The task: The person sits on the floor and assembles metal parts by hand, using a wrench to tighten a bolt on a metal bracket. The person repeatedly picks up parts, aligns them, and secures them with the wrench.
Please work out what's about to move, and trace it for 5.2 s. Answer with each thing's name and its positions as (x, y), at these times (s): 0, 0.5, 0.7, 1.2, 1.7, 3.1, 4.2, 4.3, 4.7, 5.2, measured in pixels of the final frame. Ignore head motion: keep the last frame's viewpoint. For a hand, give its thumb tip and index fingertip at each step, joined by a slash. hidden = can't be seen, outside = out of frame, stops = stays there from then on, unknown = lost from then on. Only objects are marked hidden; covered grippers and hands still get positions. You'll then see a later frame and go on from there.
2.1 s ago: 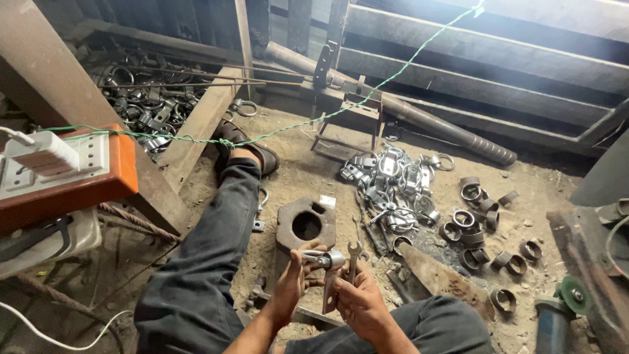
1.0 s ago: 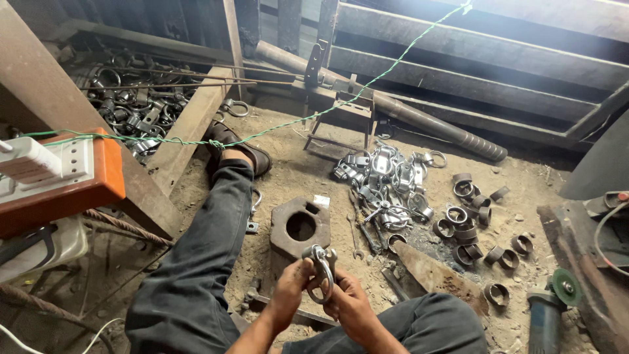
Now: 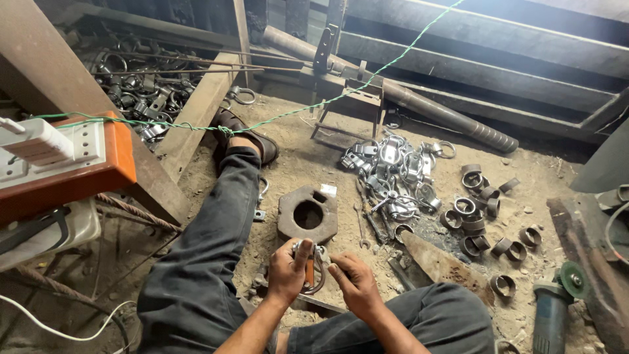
small open-end wrench: (331, 265) (334, 264) (331, 264) (343, 255) (327, 267) (325, 265) (326, 267) (328, 265) (345, 252) (318, 271)
left hand: (310, 242)/(308, 254) (321, 247)/(319, 256) (311, 242)/(317, 259) (306, 237)/(307, 257) (313, 240)/(310, 257) (306, 238)/(306, 264) (298, 237)/(315, 261) (303, 238)/(317, 262) (297, 238)/(308, 262) (305, 251)/(301, 267)
right hand: (331, 267)/(327, 259) (334, 265)/(331, 258) (332, 266)/(331, 259) (346, 260)/(336, 255) (328, 270)/(326, 259) (331, 269)/(337, 294) (324, 267)/(334, 281) (328, 270)/(341, 277) (344, 256)/(357, 276) (324, 269)/(326, 299)

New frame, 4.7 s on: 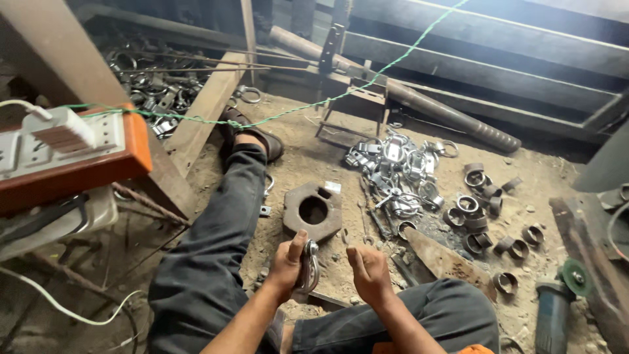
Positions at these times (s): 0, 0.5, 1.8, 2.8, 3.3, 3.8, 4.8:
small open-end wrench: (348, 245) (322, 263) (336, 260) hidden hidden hidden (323, 256)
left hand: (302, 231)/(312, 254) (309, 243)/(305, 258) (314, 233)/(327, 256) (299, 238)/(308, 257) (305, 232)/(314, 252) (303, 237)/(312, 258) (301, 232)/(313, 253)
right hand: (347, 248)/(359, 268) (328, 261)/(330, 290) (334, 261)/(348, 265) outside unknown

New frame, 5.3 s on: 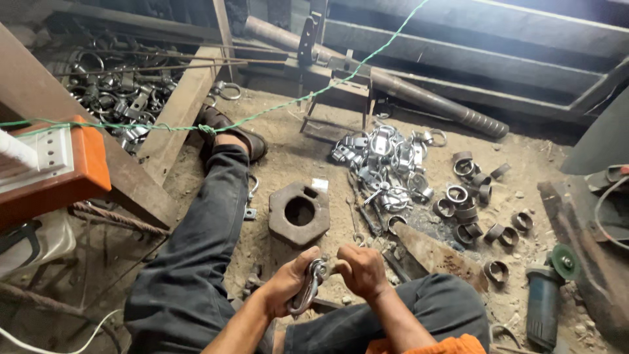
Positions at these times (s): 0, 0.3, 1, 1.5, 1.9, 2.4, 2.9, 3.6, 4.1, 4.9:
small open-end wrench: (334, 268) (334, 254) (320, 258) (328, 255) (315, 259) (330, 267) (314, 259) (331, 267) (317, 256) (340, 254)
shiny looped metal bracket: (311, 275) (295, 255) (301, 257) (298, 256) (298, 254) (305, 271) (296, 253) (308, 272) (295, 257) (293, 257)
steel shackle ring: (306, 293) (302, 271) (308, 271) (304, 272) (306, 267) (300, 290) (304, 269) (300, 286) (304, 272) (297, 273)
left hand: (313, 247)/(323, 274) (288, 231)/(300, 254) (296, 232)/(307, 256) (294, 232)/(306, 254) (295, 237)/(299, 253) (303, 241)/(313, 273) (290, 234)/(294, 258) (308, 242)/(313, 278) (290, 236)/(295, 258) (287, 233)/(301, 252)
right hand: (334, 259)/(346, 262) (335, 251)/(338, 274) (323, 260)/(337, 282) (333, 252)/(344, 272) (324, 259)/(328, 293) (321, 265)/(340, 263) (322, 262)/(331, 288) (323, 268)/(347, 262) (323, 258)/(331, 284) (327, 259)/(339, 262)

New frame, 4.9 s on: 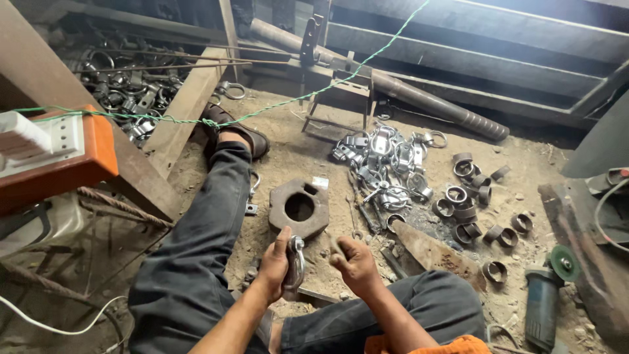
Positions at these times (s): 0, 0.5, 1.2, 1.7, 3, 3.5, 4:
shiny looped metal bracket: (292, 254) (306, 261) stops
steel shackle ring: (296, 269) (312, 277) stops
left hand: (286, 230)/(300, 250) (305, 239)/(312, 257) (308, 242)/(312, 261) (306, 241)/(311, 259) (309, 242)/(315, 257) (306, 240)/(315, 255) (307, 241)/(314, 260)
right hand: (324, 256)/(337, 259) (318, 257)/(320, 256) (320, 257)/(321, 254) (320, 257)/(321, 254) (322, 257)/(322, 252) (320, 259)/(321, 248) (320, 259)/(319, 254)

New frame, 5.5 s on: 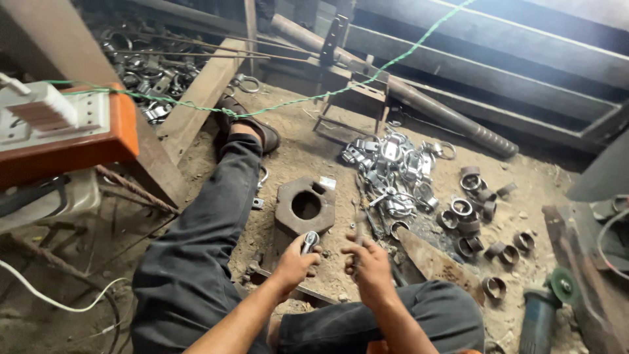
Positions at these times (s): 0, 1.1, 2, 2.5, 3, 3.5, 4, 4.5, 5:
small open-end wrench: (359, 234) (361, 232) (363, 247) (344, 256) (363, 239) (346, 257) (340, 240) (340, 265) (340, 265)
shiny looped metal bracket: (309, 243) (328, 253) (323, 254) (321, 245) (346, 229) (333, 247) (293, 229) (280, 218) (300, 215)
steel shackle ring: (303, 252) (316, 255) (311, 260) (310, 253) (311, 250) (320, 263) (314, 262) stops
left hand: (318, 257)/(319, 238) (324, 260)/(339, 246) (318, 251)/(333, 233) (316, 240)/(327, 230) (319, 242)/(321, 231) (327, 255)/(327, 248) (295, 234)/(295, 231) (279, 220)/(284, 223) (291, 221)/(303, 218)
right hand: (351, 245)/(346, 235) (353, 248)/(349, 246) (351, 252)/(348, 249) (330, 268)/(329, 256) (357, 255)/(345, 242) (334, 264)/(331, 259) (340, 251)/(339, 239) (316, 284)/(318, 276) (304, 289)/(305, 285)

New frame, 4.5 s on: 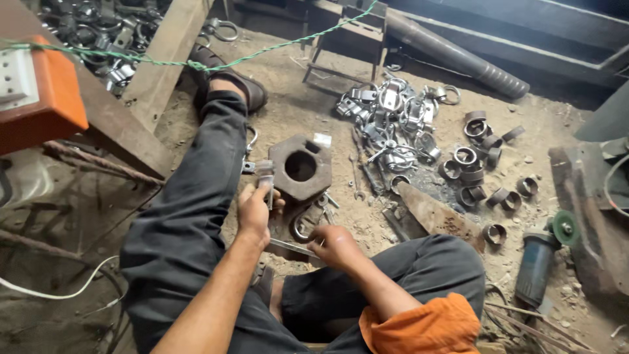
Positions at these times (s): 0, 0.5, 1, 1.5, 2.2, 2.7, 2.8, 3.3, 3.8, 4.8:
shiny looped metal bracket: (266, 181) (286, 178) (277, 172) (274, 176) (282, 186) (282, 180) (287, 180) (293, 177) (291, 188) hidden
metal-handled hammer: (287, 247) (284, 243) (282, 238) (328, 197) (312, 197) (337, 189) (348, 186) (346, 187) (362, 182) (379, 195)
left hand: (266, 183)/(271, 186) (277, 185)/(290, 181) (276, 179)/(285, 175) (266, 188)/(263, 184) (274, 196)/(272, 200) (280, 192)/(276, 195) (284, 190)/(285, 193) (289, 189)/(292, 188) (287, 199)/(290, 201) (309, 243)/(306, 239)
right hand: (310, 245)/(312, 237) (299, 250)/(300, 246) (296, 245)/(296, 235) (343, 219)/(339, 218) (326, 220)/(326, 210) (343, 212)/(347, 200) (350, 207)/(357, 195) (347, 205)/(353, 192) (366, 206)/(373, 190) (373, 204)/(382, 193)

